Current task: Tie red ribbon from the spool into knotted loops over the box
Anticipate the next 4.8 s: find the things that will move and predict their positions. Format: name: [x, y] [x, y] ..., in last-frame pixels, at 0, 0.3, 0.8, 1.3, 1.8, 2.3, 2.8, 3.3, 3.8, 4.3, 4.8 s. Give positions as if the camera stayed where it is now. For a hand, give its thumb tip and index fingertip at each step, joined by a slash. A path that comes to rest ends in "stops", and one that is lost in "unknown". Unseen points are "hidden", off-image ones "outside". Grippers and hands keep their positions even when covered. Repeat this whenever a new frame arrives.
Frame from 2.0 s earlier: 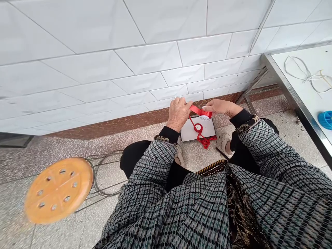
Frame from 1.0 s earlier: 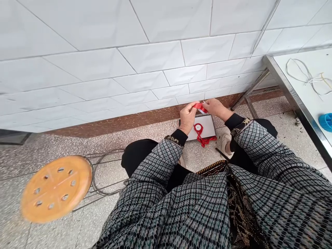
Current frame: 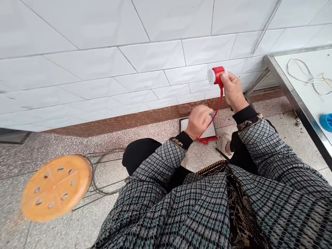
white spool of red ribbon: [217, 75] [199, 88] [198, 90] [202, 92] [202, 95] [204, 103] [203, 110] [204, 114] [200, 113] [200, 111] [199, 107]
loose length of red ribbon: [214, 116] [208, 124] [205, 124] [207, 126] [204, 129] [202, 135] [202, 133] [200, 133] [199, 132] [199, 130] [199, 129]
left hand: [210, 116]/[214, 111] [201, 96]/[205, 99] [203, 96]/[199, 104] [207, 101]/[209, 104] [207, 109]/[208, 114] [200, 112]/[198, 117] [196, 111]/[200, 111] [194, 109]/[197, 106] [187, 105]/[188, 100] [185, 107]/[184, 100] [193, 107]/[189, 99]
right hand: [220, 68]/[215, 80] [198, 86]/[200, 96] [198, 86]/[201, 96] [200, 84]/[202, 93] [203, 88]/[204, 93] [203, 97]/[203, 98] [199, 105]/[201, 108] [197, 113]/[202, 114] [196, 115]/[200, 118] [197, 113]/[201, 117] [198, 107]/[201, 111]

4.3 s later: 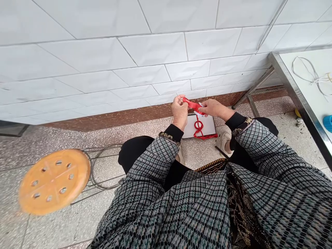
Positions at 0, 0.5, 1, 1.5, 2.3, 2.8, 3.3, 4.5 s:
white spool of red ribbon: [200, 108] [200, 104] [200, 103] [202, 95] [230, 65] [209, 76] [207, 77] [206, 80]
loose length of red ribbon: [199, 128] [199, 126] [200, 132] [201, 124] [226, 127] [214, 124] [207, 121] [206, 123]
left hand: [186, 104]/[185, 96] [194, 104]/[190, 95] [198, 105]/[195, 94] [195, 100]/[196, 95] [206, 152]/[208, 154] [207, 93]/[208, 87] [210, 86]/[209, 89] [211, 96]/[210, 101]
right hand: [198, 110]/[202, 114] [199, 104]/[202, 109] [198, 97]/[198, 104] [198, 92]/[201, 97] [236, 60]/[230, 68] [209, 78]/[205, 83] [206, 75]/[204, 84] [205, 74]/[204, 85]

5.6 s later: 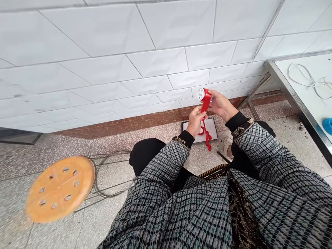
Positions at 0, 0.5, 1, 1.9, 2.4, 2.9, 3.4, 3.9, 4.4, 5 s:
white spool of red ribbon: [204, 95] [205, 103] [206, 114] [290, 56] [267, 64] [236, 82] [217, 94] [261, 66] [217, 87] [221, 87]
loose length of red ribbon: [206, 133] [206, 135] [207, 137] [214, 106] [151, 63] [209, 121] [202, 119] [177, 96] [201, 128] [199, 121]
left hand: [207, 113]/[206, 110] [204, 113]/[204, 114] [200, 110]/[199, 113] unknown
right hand: [206, 90]/[205, 92] [207, 97]/[205, 97] [204, 108]/[205, 110] [300, 61]/[297, 57] [278, 62]/[274, 56] [242, 72]/[235, 74] [218, 88]/[216, 89] [269, 65]/[269, 52] [220, 81]/[219, 81] [224, 81]/[221, 81]

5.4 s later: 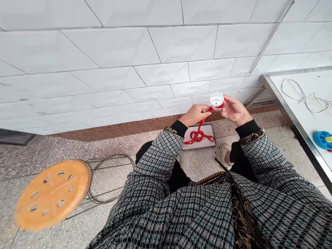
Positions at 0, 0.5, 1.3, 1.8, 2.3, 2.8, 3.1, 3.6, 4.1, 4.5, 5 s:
white spool of red ribbon: [217, 100] [206, 112] [200, 119] [199, 114] [200, 110] [206, 94] [205, 94] [202, 96] [209, 93] [208, 98] [203, 109]
loose length of red ribbon: [199, 131] [193, 132] [187, 134] [187, 133] [203, 132] [205, 130] [208, 128] [203, 125] [205, 126] [196, 131] [194, 130]
left hand: [211, 113]/[211, 115] [195, 110]/[198, 107] [185, 106]/[188, 103] [189, 106]/[191, 101] [197, 113]/[200, 105] [201, 115]/[206, 113] [201, 107]/[206, 105] [208, 108]/[203, 109] [210, 115]/[212, 118] [206, 118]/[203, 124] [195, 109]/[198, 110]
right hand: [220, 95]/[218, 96] [206, 107]/[204, 110] [196, 120]/[197, 122] [199, 114]/[200, 118] [199, 108]/[198, 111] [204, 98]/[205, 101] [207, 97]/[203, 99] [203, 96]/[201, 99] [212, 87]/[208, 95] [211, 92]/[208, 97] [203, 105]/[203, 107]

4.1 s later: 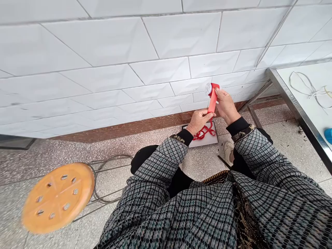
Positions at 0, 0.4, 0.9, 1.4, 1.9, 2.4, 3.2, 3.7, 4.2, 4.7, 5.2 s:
white spool of red ribbon: [212, 89] [211, 95] [206, 107] [205, 113] [202, 117] [202, 120] [200, 116] [201, 112] [207, 114] [238, 89] [243, 75]
loose length of red ribbon: [209, 125] [199, 129] [197, 129] [193, 130] [194, 127] [196, 127] [201, 127] [203, 127] [203, 127] [205, 108] [216, 128]
left hand: [214, 113]/[216, 116] [209, 115]/[206, 122] [197, 107]/[201, 107] [197, 106]/[198, 104] [190, 108]/[194, 101] [186, 108]/[189, 101] [192, 105]/[195, 99] [197, 111]/[197, 99] [199, 107]/[203, 106] [199, 104]/[200, 113] unknown
right hand: [216, 83]/[211, 92] [214, 89]/[211, 94] [206, 103]/[206, 105] [202, 111]/[204, 112] [199, 118]/[202, 120] [200, 122]/[202, 123] [198, 117]/[201, 119] [202, 109]/[199, 112] [207, 114]/[209, 117] [235, 87]/[235, 93] [247, 70]/[238, 76]

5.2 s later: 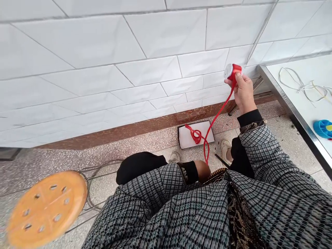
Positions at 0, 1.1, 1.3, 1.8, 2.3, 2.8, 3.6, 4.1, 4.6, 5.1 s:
white spool of red ribbon: [233, 73] [193, 91] [197, 89] [201, 94] [204, 99] [202, 109] [201, 119] [198, 121] [197, 117] [197, 112]
loose length of red ribbon: [210, 127] [208, 137] [207, 138] [207, 141] [207, 141] [208, 143] [209, 144] [205, 144] stops
right hand: [237, 68]/[228, 74] [192, 91]/[194, 98] [196, 86]/[196, 94] [202, 88]/[201, 93] [205, 95]/[205, 98] [202, 106]/[204, 107] [199, 120]/[200, 121] [195, 123]/[198, 124] [196, 118]/[200, 120] [197, 107]/[195, 112]

